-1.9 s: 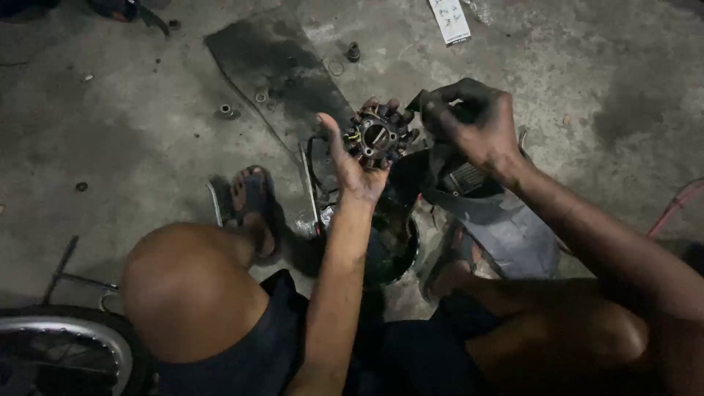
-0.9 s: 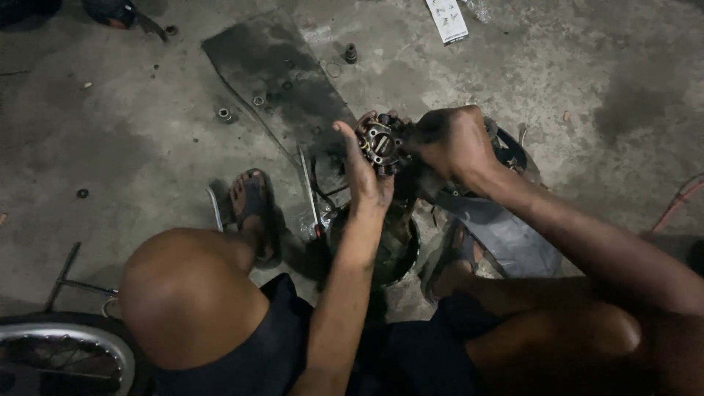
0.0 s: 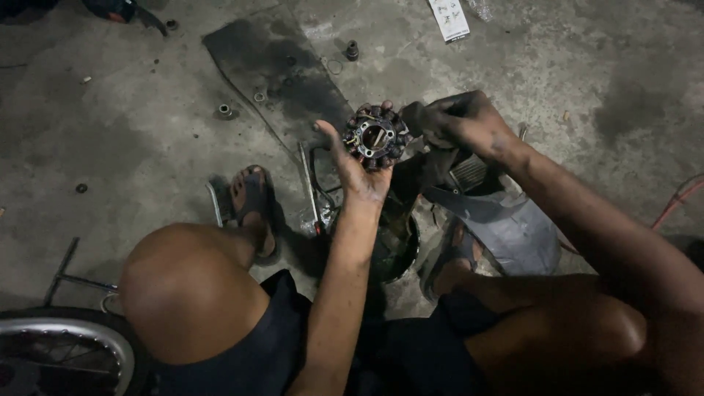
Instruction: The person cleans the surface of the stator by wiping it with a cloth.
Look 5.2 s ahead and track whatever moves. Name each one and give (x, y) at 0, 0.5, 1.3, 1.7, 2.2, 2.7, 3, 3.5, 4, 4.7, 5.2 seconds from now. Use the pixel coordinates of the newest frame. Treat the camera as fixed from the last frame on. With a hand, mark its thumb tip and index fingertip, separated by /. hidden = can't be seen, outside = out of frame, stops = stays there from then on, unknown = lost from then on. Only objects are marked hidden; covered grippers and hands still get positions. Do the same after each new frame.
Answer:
round metal stator with coils and cable: (375, 136) (381, 146) (378, 148) (381, 151) (375, 144) (385, 149) (380, 146) (374, 146) (387, 154) (377, 156) (388, 162)
dark greasy cloth: (436, 141) (419, 147) (416, 150) (418, 153) (437, 137) (418, 148) (412, 152) (442, 134) (446, 141) (439, 138) (426, 135)
left hand: (315, 119)/(369, 105) (333, 134)/(365, 113) (329, 142)/(358, 122) (337, 145)/(365, 126) (316, 131)/(367, 109) (345, 107)/(376, 116) (338, 109)/(370, 118) (315, 126)/(375, 114) (327, 131)/(385, 116) (326, 133)/(380, 121) (352, 145)/(357, 146)
right hand: (420, 112)/(418, 116) (391, 131)/(404, 122) (407, 144)/(415, 139) (407, 137)/(408, 138) (410, 116)/(411, 106) (414, 159)/(418, 143) (405, 151)/(410, 140) (443, 107)/(439, 112) (420, 127)/(417, 110) (414, 129)/(416, 112) (415, 151)/(426, 132)

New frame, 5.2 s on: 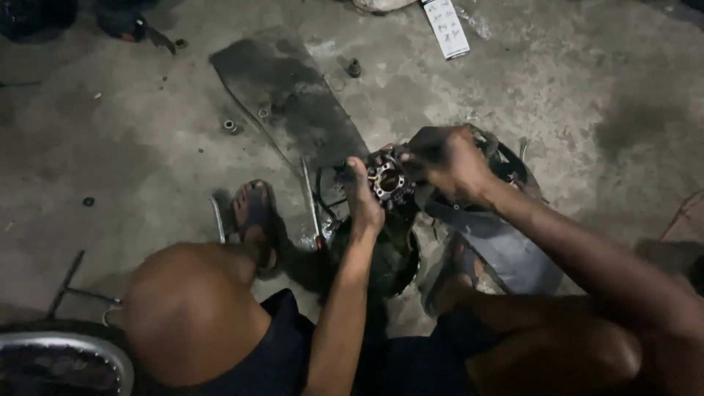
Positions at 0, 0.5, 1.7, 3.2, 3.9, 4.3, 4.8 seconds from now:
round metal stator with coils and cable: (388, 178) (385, 186) (389, 183) (376, 173) (375, 161) (376, 167) (381, 169)
dark greasy cloth: (426, 152) (443, 165) (434, 175) (399, 169) (393, 171) (407, 165) (402, 170)
left hand: (353, 163)/(358, 162) (331, 166)/(381, 150) (364, 152)/(395, 156) (323, 155)/(381, 141) (339, 144)/(381, 142) (334, 141)/(382, 141) (336, 151)/(386, 142)
right hand: (415, 167)/(426, 149) (425, 149)/(423, 135) (407, 157)/(409, 152) (375, 168)/(375, 152) (372, 189)/(377, 170) (396, 179)/(393, 163) (377, 195)/(394, 170)

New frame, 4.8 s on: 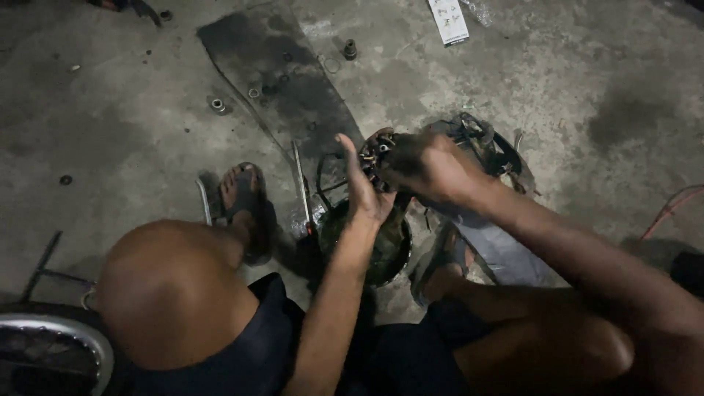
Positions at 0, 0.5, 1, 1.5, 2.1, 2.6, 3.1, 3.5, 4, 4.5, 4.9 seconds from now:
round metal stator with coils and cable: (383, 158) (388, 167) (391, 164) (389, 164) (390, 162) (397, 156) (398, 154) (397, 153) (390, 157) (392, 151) (392, 150)
dark greasy cloth: (405, 160) (410, 165) (413, 144) (462, 118) (453, 142) (436, 154) (436, 154) (433, 151) (423, 153) (429, 153) (433, 148)
left hand: (337, 138)/(390, 130) (342, 135)/(403, 127) (329, 141)/(393, 132) (327, 144)/(396, 132) (329, 144)/(398, 126) (341, 142)/(385, 155) (339, 143)/(377, 161) (344, 139)/(385, 114) (317, 150)/(385, 115) (319, 147)/(387, 110) (326, 140)/(392, 112)
right hand: (379, 185)/(397, 160) (411, 184)/(412, 169) (395, 152)/(399, 138) (430, 132)/(441, 127) (425, 137)/(431, 127) (407, 190)/(418, 132) (406, 186)/(420, 130) (409, 192)/(420, 128) (402, 196)/(434, 147) (400, 195)/(416, 120) (408, 187)/(411, 112)

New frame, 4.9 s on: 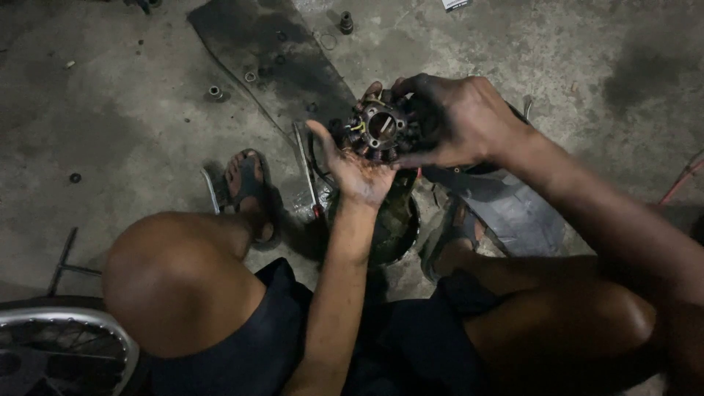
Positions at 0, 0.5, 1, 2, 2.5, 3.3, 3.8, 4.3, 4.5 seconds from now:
round metal stator with coils and cable: (382, 126) (363, 124) (364, 124) (374, 130) (381, 130) (375, 132) stops
dark greasy cloth: (425, 121) (432, 118) (423, 126) (406, 111) (404, 102) (395, 92) (414, 84) (394, 101) (393, 104)
left hand: (310, 120)/(379, 85) (331, 104)/(378, 75) (336, 106)/(367, 81) (327, 90)/(371, 94) (332, 98)/(375, 95) (326, 102)/(371, 91) (310, 118)/(369, 96) (317, 109)/(366, 99) (314, 102)/(369, 89)
right hand: (401, 165)/(400, 84) (424, 110)/(411, 85) (408, 100)/(413, 94) (370, 121)/(370, 86) (388, 97)/(409, 95) (392, 85)/(392, 90) (415, 61)/(409, 65) (369, 120)/(373, 107) (371, 118)/(377, 110)

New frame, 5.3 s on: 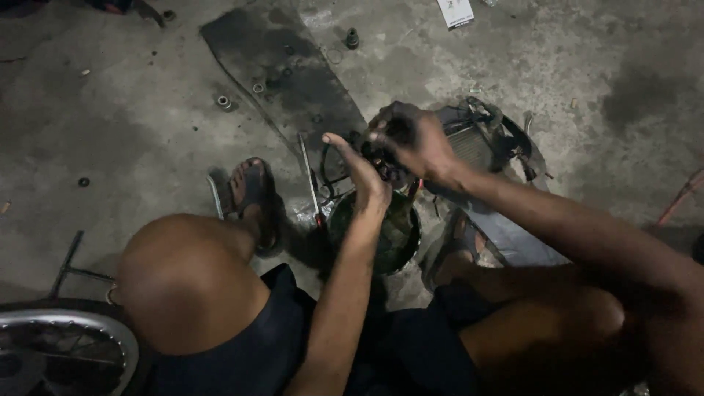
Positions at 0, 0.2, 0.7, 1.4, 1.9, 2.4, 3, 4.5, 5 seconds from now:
round metal stator with coils and cable: (385, 160) (384, 163) (383, 165) (370, 142) (377, 117) (411, 41) (445, 27) (416, 61) (416, 78)
dark greasy cloth: (396, 132) (397, 126) (384, 143) (431, 116) (422, 152) (426, 123) (416, 107) (394, 115) (389, 114)
left hand: (322, 126)/(352, 130) (328, 158)/(327, 147) (343, 139)/(362, 123) (304, 142)/(364, 102) (303, 122)/(360, 80) (439, 145)/(420, 109) (390, 124)/(393, 158) (364, 115)/(378, 98) (356, 104)/(382, 92)
right hand: (369, 142)/(377, 131) (385, 112)/(389, 124) (370, 161)/(381, 148) (447, 60)/(451, 70) (399, 102)/(402, 122) (447, 48)/(420, 58) (472, 30)/(447, 54) (448, 46)/(434, 63) (437, 62)/(422, 77)

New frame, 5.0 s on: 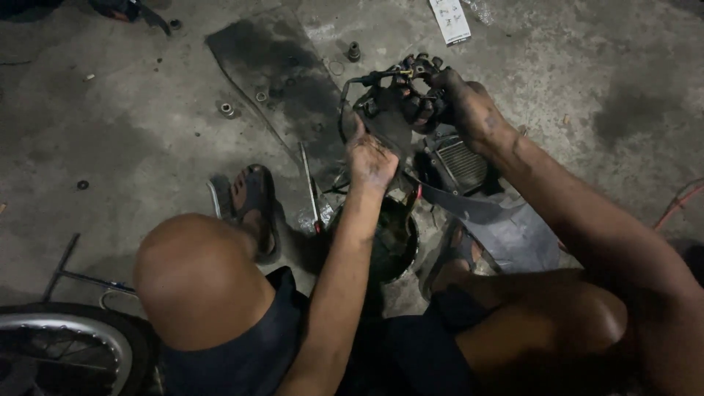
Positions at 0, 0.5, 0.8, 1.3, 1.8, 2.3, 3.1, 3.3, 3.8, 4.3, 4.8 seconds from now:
round metal stator with coils and cable: (418, 90) (405, 98) (408, 92) (409, 94) (403, 101) (407, 96) (413, 84) (411, 84) (418, 81) (415, 82) (404, 100)
dark greasy cloth: (391, 124) (382, 130) (387, 133) (394, 135) (386, 142) (384, 147) (381, 132) (382, 129) (389, 131) (383, 134) (377, 135)
left hand: (359, 114)/(383, 103) (354, 111)/(380, 98) (365, 124)/(357, 128) (390, 119)/(369, 113) (374, 112)/(388, 138) (363, 119)/(360, 117) (383, 124)/(356, 105) (371, 124)/(344, 106) (370, 137)/(375, 124) (381, 129)/(359, 110) (374, 139)/(353, 128)
right hand: (439, 76)/(423, 89) (422, 84)/(411, 94) (424, 76)/(417, 99) (434, 74)/(419, 95) (421, 75)/(412, 94) (430, 75)/(425, 93) (431, 76)/(427, 89) (428, 76)/(426, 92) (454, 69)/(429, 80) (436, 73)/(429, 78) (408, 82)/(406, 102)

